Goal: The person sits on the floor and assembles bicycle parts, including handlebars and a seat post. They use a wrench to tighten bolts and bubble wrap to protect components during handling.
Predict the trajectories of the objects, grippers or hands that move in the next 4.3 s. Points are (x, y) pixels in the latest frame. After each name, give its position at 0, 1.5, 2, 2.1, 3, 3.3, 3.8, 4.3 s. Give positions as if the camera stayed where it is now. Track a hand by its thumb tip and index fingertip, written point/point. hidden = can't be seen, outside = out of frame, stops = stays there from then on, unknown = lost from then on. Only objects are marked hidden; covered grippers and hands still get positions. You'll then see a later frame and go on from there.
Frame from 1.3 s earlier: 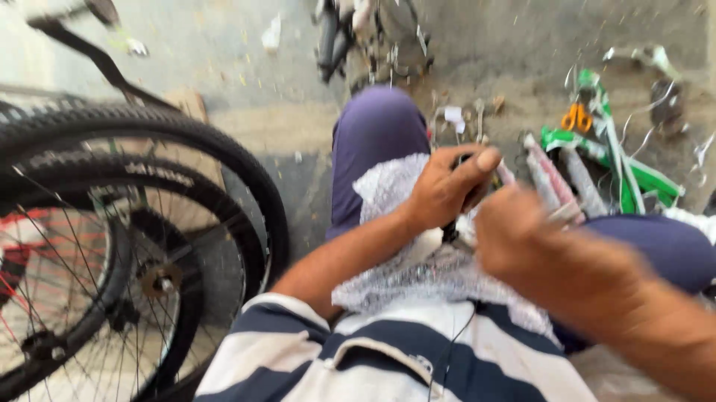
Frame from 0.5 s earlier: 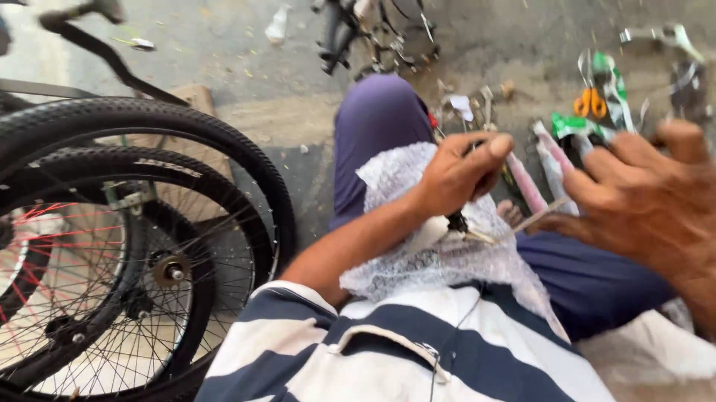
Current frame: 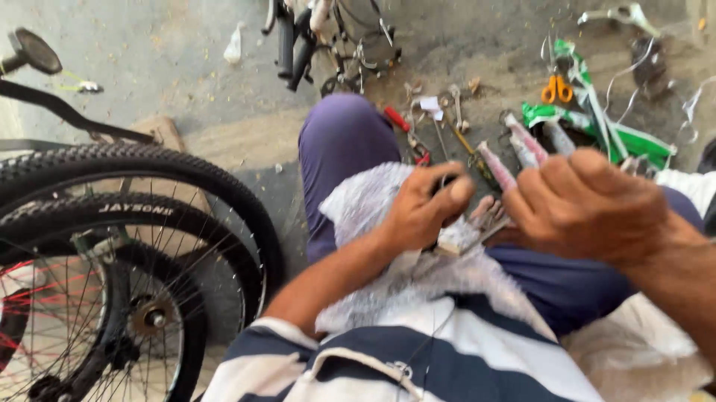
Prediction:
bubble-wrapped saddle with black post attached: (408, 251) (358, 191) (346, 183) (351, 174) (218, 67) (225, 62) stops
silver ring wrench: (490, 231) (465, 202) (438, 183) (434, 179) (416, 166) (409, 163) stops
left hand: (465, 185)/(456, 203) (480, 128)/(490, 143) (484, 188)/(478, 177) (494, 177)/(469, 169) (223, 7)/(206, 3) (236, 23)/(214, 16) (277, 76)/(272, 60) (386, 154)/(392, 136)
right hand: (507, 204)/(548, 194) (513, 169)/(546, 156) (476, 174)/(488, 162) (499, 185)/(523, 166) (411, 186)/(418, 167) (446, 163)/(435, 150) (582, 173)/(595, 154) (587, 207)/(595, 189)

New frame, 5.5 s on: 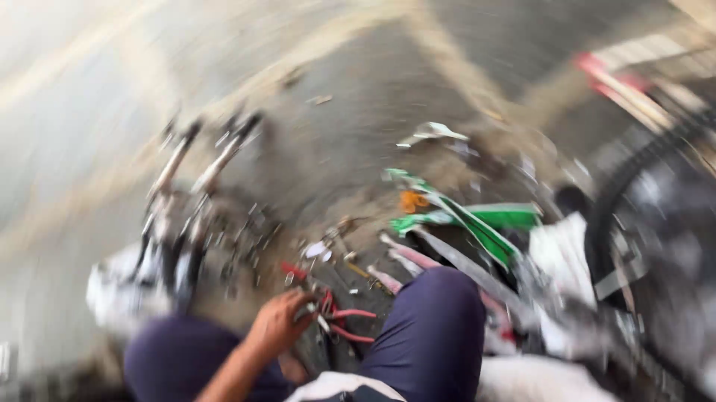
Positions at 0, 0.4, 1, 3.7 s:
bicycle wheel with black Jaysons tyre: (688, 251) (687, 258) (686, 272) outside
left hand: (317, 315)/(315, 298) (292, 334)/(292, 321) (330, 292)/(330, 264) outside

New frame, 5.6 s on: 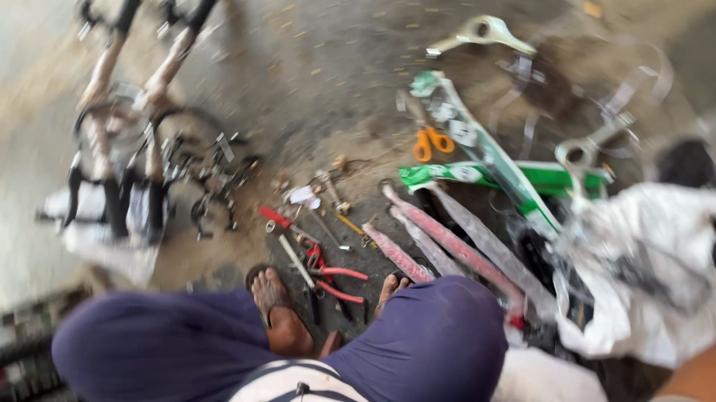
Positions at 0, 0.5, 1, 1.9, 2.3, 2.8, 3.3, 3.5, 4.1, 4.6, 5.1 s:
bubble-wrapped saddle with black clamp: hidden hidden hidden (95, 366) (142, 341) (147, 325) (163, 320) (174, 321) (175, 343) (152, 364) (157, 353)
left hand: (114, 310)/(97, 313) (21, 302)/(14, 302) (187, 307)/(193, 285) outside (188, 342)/(123, 314) (184, 332)/(135, 310) (203, 335)/(143, 320) (216, 332)/(152, 319) (201, 369)/(183, 352) outside (188, 400)/(167, 386)

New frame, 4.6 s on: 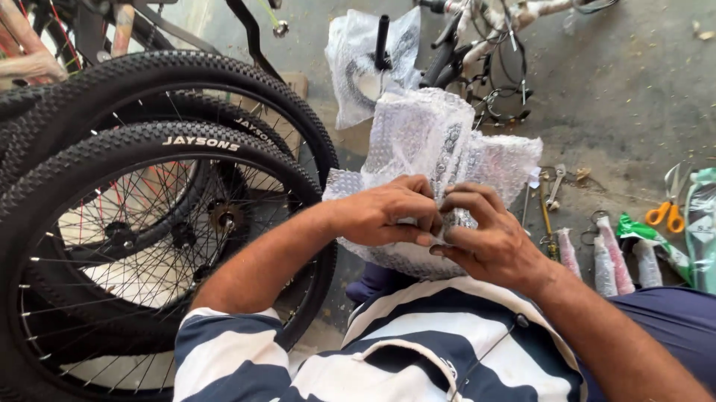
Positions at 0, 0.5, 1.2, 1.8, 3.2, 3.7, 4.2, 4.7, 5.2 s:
bubble-wrapped saddle with black clamp: (431, 190) (427, 185) (407, 205) (367, 196) (428, 143) (453, 132) (485, 141) (502, 151) (457, 143)
yellow-shaft screwdriver: (548, 227) (548, 227) (548, 227) (531, 231) (514, 191) (516, 205) (663, 176) (594, 161) (534, 189)
left hand: (427, 249)/(419, 236) (419, 235)/(405, 213) (420, 177)/(406, 123) (334, 125)/(333, 116) (376, 78)/(373, 64) (428, 64)/(417, 53) (508, 73)/(488, 34) (549, 81)/(537, 50) (477, 51)/(461, 36)
right hand: (443, 254)/(453, 241) (452, 253)/(467, 238) (463, 254)/(459, 235) (521, 225)/(524, 224) (530, 231)/(530, 205) (536, 242)/(534, 223) (697, 221)/(692, 198) (658, 164)/(694, 161) (588, 209)/(594, 192)

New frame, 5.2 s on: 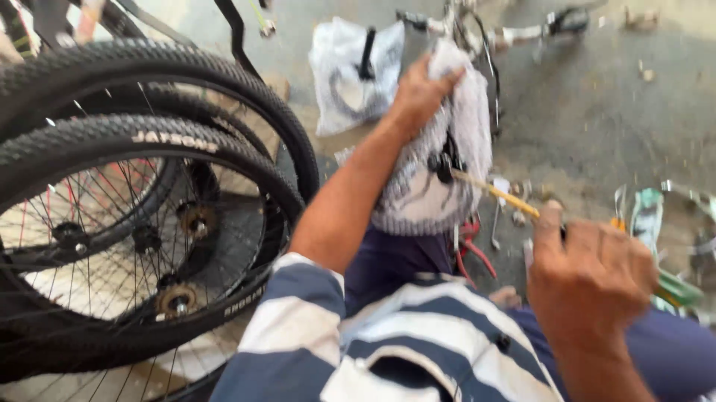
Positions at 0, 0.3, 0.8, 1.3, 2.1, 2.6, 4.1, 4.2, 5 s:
yellow-shaft screwdriver: (520, 204) (528, 223) (525, 244) (525, 212) (518, 237) stops
red-handled pliers: (470, 248) (470, 248) (470, 248) (470, 248) (548, 252) hidden (479, 197) (539, 185) (612, 170)
left hand: (460, 70)/(443, 54) (465, 70)/(445, 51) (471, 74)/(462, 57) (457, 133)/(442, 57) (432, 210)/(391, 172) (441, 211)/(398, 174) (443, 215)/(402, 180) stops
right hand: (560, 225)/(565, 209) (560, 289)/(546, 235) (564, 294)/(562, 251) (502, 228)/(519, 224) (542, 268)/(533, 251) (601, 182)/(634, 150) (518, 216)/(533, 182) (530, 207)/(553, 175) (537, 196)/(580, 172)

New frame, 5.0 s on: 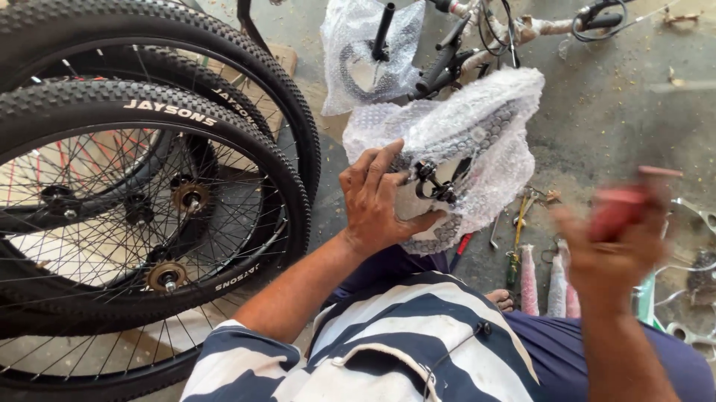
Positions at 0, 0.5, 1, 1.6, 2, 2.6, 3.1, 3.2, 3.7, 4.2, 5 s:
bubble-wrapped saddle with black clamp: (453, 162) (453, 161) (431, 150) (368, 146) (397, 158) (430, 150) (463, 154) (463, 157) (455, 160) (452, 156) (428, 170)
red-handled pliers: (632, 190) (556, 227) (578, 203) (464, 247) stops
black seat post tube: hidden hidden hidden hidden hidden hidden (579, 190) (551, 175) (494, 155) (477, 151) (446, 152)
left hand: (443, 211)/(405, 173) (442, 212)/(405, 173) (408, 196)/(396, 174) (346, 189)/(327, 167) (385, 185)/(359, 176) (427, 184)/(395, 138) (469, 184)/(441, 137) (469, 183)/(442, 138) (460, 186)/(439, 141) (453, 183)/(431, 132) (445, 176)/(431, 127)
right hand: (545, 204)/(595, 183) (527, 237)/(557, 210) (520, 225)/(561, 210) (469, 242)/(479, 240) (557, 258)/(561, 264) (636, 230)/(635, 240) (591, 206)/(596, 164) (556, 195)/(551, 158) (489, 168)/(501, 156) (510, 165)/(526, 153) (469, 115)/(486, 125)

